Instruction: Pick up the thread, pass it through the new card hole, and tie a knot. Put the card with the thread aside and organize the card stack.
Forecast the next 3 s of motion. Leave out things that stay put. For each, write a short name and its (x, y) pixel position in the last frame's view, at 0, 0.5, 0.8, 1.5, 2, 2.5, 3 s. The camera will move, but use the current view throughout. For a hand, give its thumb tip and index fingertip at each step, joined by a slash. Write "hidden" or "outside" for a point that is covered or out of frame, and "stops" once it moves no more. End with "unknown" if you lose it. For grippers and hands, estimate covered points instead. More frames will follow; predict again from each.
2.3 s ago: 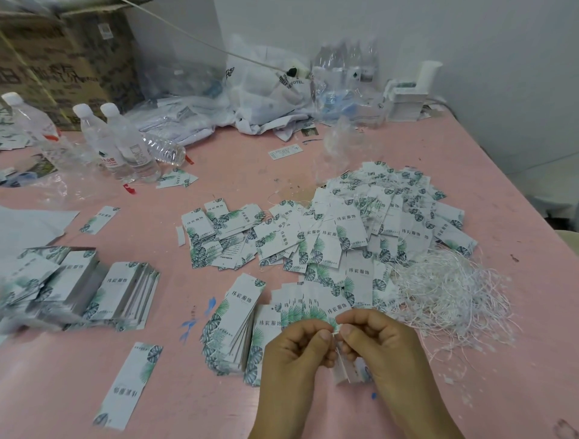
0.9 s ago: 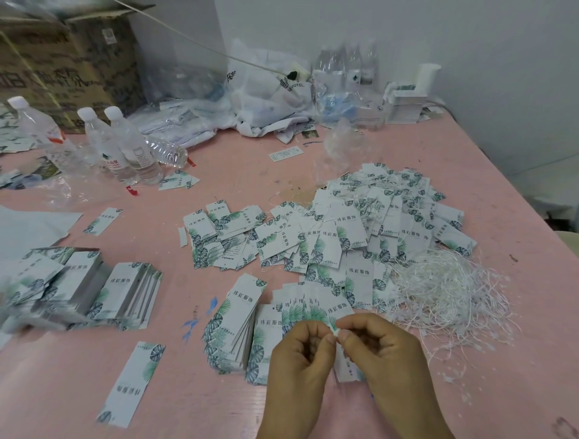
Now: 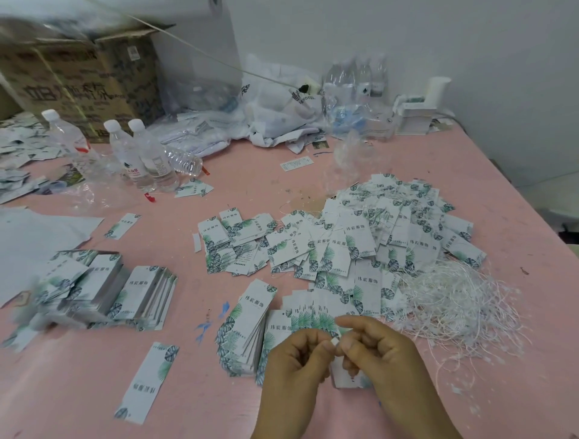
white leaf-print tag card: (346, 371) (328, 381) (336, 372) (363, 297) (354, 223) stops
thin white thread: (335, 342) (323, 339) (299, 311) hidden hidden hidden hidden
left hand: (332, 348)/(336, 352) (322, 323)/(315, 333) (288, 292)/(290, 297) (328, 333)/(332, 322) (330, 354)/(338, 343) (324, 357)/(339, 346) (329, 355)/(339, 343)
right hand: (341, 344)/(332, 327) (323, 377)/(316, 361) (331, 365)/(320, 350) (355, 304)/(352, 290) (384, 233)/(383, 215) (338, 331)/(349, 304) (357, 323)/(361, 326)

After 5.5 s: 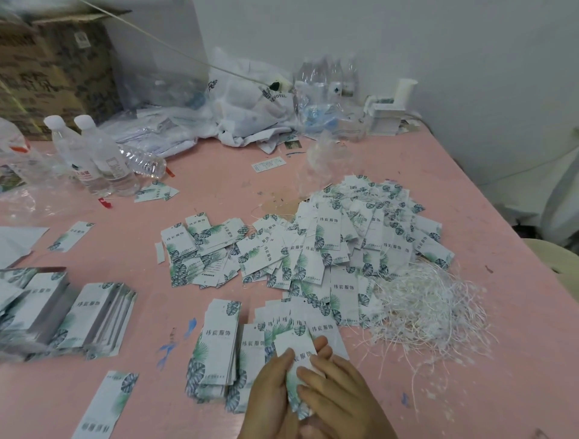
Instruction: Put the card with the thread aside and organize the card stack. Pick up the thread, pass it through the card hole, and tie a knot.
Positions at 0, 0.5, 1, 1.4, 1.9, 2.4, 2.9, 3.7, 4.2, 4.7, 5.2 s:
white leaf-print tag card: hidden (304, 374) (302, 377) (302, 379) (306, 390) (306, 396) (312, 397) (312, 396) (312, 386) (308, 378) (303, 375)
thin white thread: hidden hidden (359, 358) (340, 353) (345, 329) (310, 352) (313, 343) (314, 345) (317, 347) (333, 354) (330, 356)

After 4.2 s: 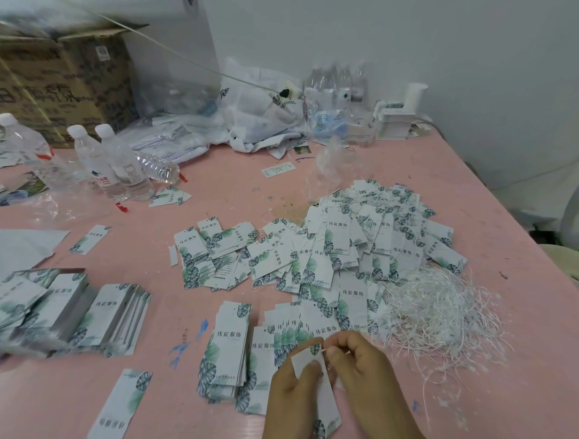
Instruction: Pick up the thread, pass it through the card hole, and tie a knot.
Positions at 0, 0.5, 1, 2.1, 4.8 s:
white leaf-print tag card: (321, 389) (316, 381) (311, 377) (306, 385) hidden
thin white thread: (326, 350) (342, 357) (339, 359) (343, 362) hidden
left hand: (319, 365)/(330, 349) (330, 366)/(328, 348) (335, 366)/(329, 348) (336, 377)/(325, 357) unknown
right hand: (330, 351)/(323, 353) (321, 354)/(322, 357) (319, 358)/(319, 357) (326, 358)/(324, 360) unknown

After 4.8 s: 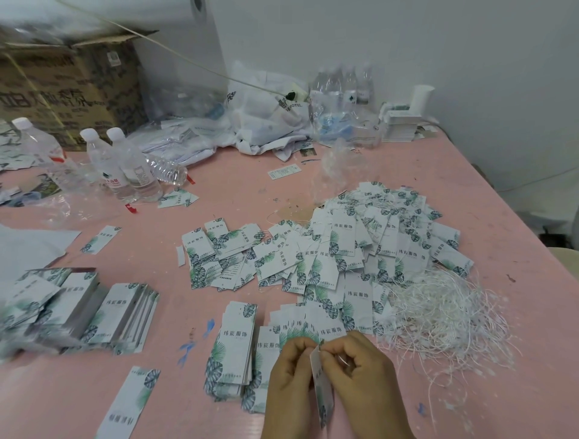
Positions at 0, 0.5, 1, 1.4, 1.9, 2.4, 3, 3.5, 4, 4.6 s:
white leaf-print tag card: hidden hidden (319, 377) (328, 377) (336, 390) (347, 392) (349, 394) (348, 394) (348, 396) (342, 395)
thin white thread: hidden hidden (340, 365) (352, 356) (348, 358) (349, 361) (345, 362) (345, 363) (346, 362) (343, 367)

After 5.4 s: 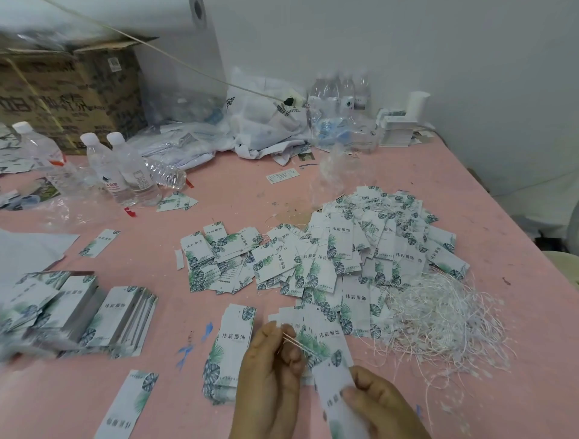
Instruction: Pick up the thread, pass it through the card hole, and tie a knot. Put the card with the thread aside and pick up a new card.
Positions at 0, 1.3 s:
white leaf-print tag card: (338, 396) (340, 234)
left hand: (285, 329)/(287, 330) (339, 389)/(346, 381)
right hand: (329, 400)/(324, 395) (368, 232)/(357, 229)

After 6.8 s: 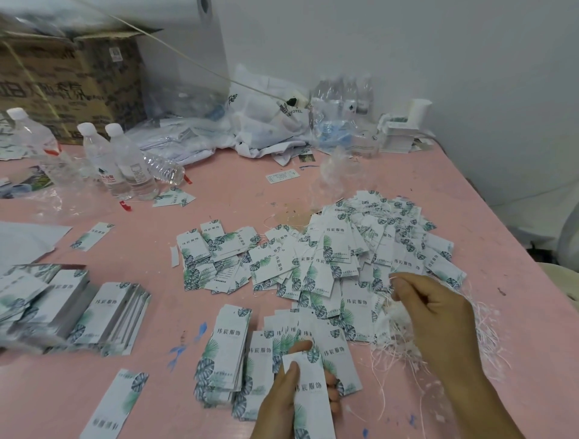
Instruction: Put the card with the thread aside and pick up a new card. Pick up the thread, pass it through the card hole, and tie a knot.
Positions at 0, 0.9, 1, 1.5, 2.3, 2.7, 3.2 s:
white leaf-print tag card: (310, 395) (311, 402) (312, 403) (315, 406) (318, 409) (317, 405) (320, 397)
thin white thread: (392, 297) (324, 350) (322, 355) (326, 371) (324, 359) (327, 359) (321, 364)
left hand: (312, 395)/(315, 346) (333, 362)/(318, 364) (318, 361)/(320, 365) (337, 372)/(325, 369) (330, 373)/(326, 375) (323, 371)/(329, 362) (318, 372)/(322, 358)
right hand: (399, 283)/(392, 272) (326, 359)/(313, 359) (325, 365)/(311, 353) (333, 384)/(319, 375) (323, 357)/(319, 359) (332, 349)/(331, 350) (318, 366)/(317, 374)

